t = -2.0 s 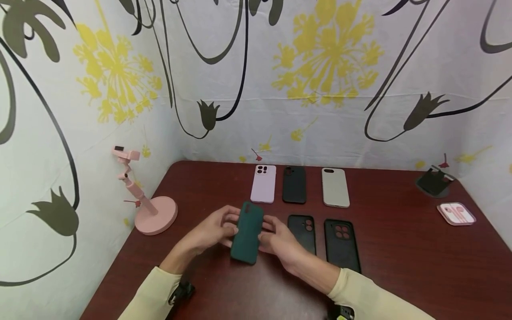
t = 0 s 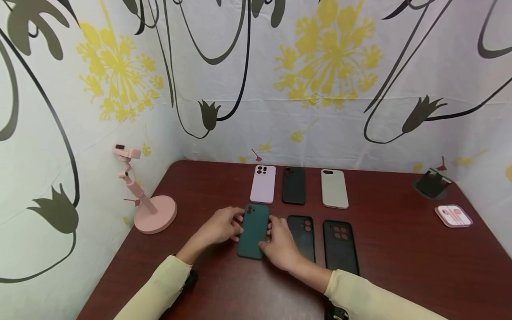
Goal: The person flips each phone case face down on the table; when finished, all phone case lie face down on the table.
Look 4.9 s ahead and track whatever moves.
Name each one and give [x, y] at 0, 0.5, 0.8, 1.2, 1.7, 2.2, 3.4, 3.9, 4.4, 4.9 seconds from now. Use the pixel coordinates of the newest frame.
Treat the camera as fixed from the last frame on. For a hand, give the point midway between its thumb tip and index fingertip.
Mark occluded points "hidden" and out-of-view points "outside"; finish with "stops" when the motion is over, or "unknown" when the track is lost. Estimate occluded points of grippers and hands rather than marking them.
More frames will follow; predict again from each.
left hand: [249, 220] [249, 219] [250, 221] [249, 217] [266, 213] [291, 227] [295, 228] [297, 232] stops
right hand: [268, 229] [269, 230] [266, 231] [266, 228] [299, 223] [319, 230] [319, 233] [325, 229] [320, 228] [310, 229]

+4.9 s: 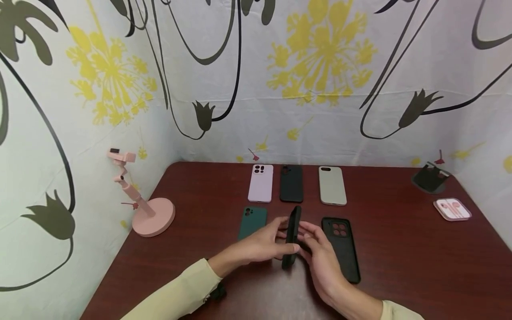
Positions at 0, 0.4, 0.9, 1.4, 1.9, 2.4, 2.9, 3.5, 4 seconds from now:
left hand: [298, 230] [297, 229] [293, 229] [286, 229] stops
right hand: [308, 228] [303, 228] [298, 232] [297, 234] [301, 231] [305, 228] [305, 234] stops

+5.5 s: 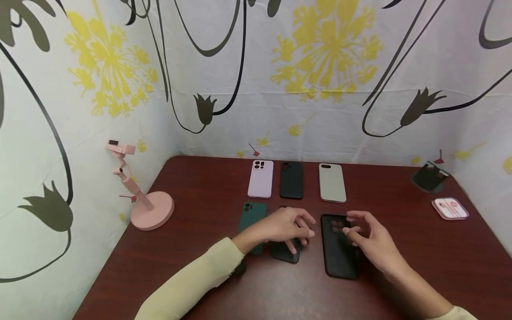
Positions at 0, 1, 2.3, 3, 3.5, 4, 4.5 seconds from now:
black phone case with printed design: [340, 246] [337, 245] [339, 242] [338, 241] [338, 239] [337, 239] [333, 238]
left hand: [319, 230] [331, 230] [329, 229] [330, 227] [332, 220] [335, 218] [338, 217]
right hand: [349, 219] [353, 231] [355, 225] [354, 223] [353, 220] [350, 222] [344, 221]

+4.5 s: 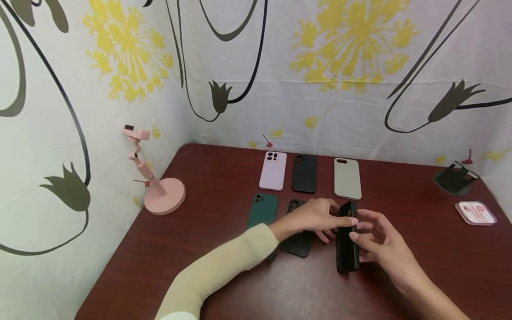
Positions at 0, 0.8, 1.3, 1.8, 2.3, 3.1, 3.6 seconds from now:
black phone case with printed design: [347, 236] [340, 238] [336, 240] [336, 240] [336, 238] [349, 238] [350, 240]
left hand: [353, 215] [350, 212] [341, 214] [340, 213] [336, 213] [342, 216] [344, 218]

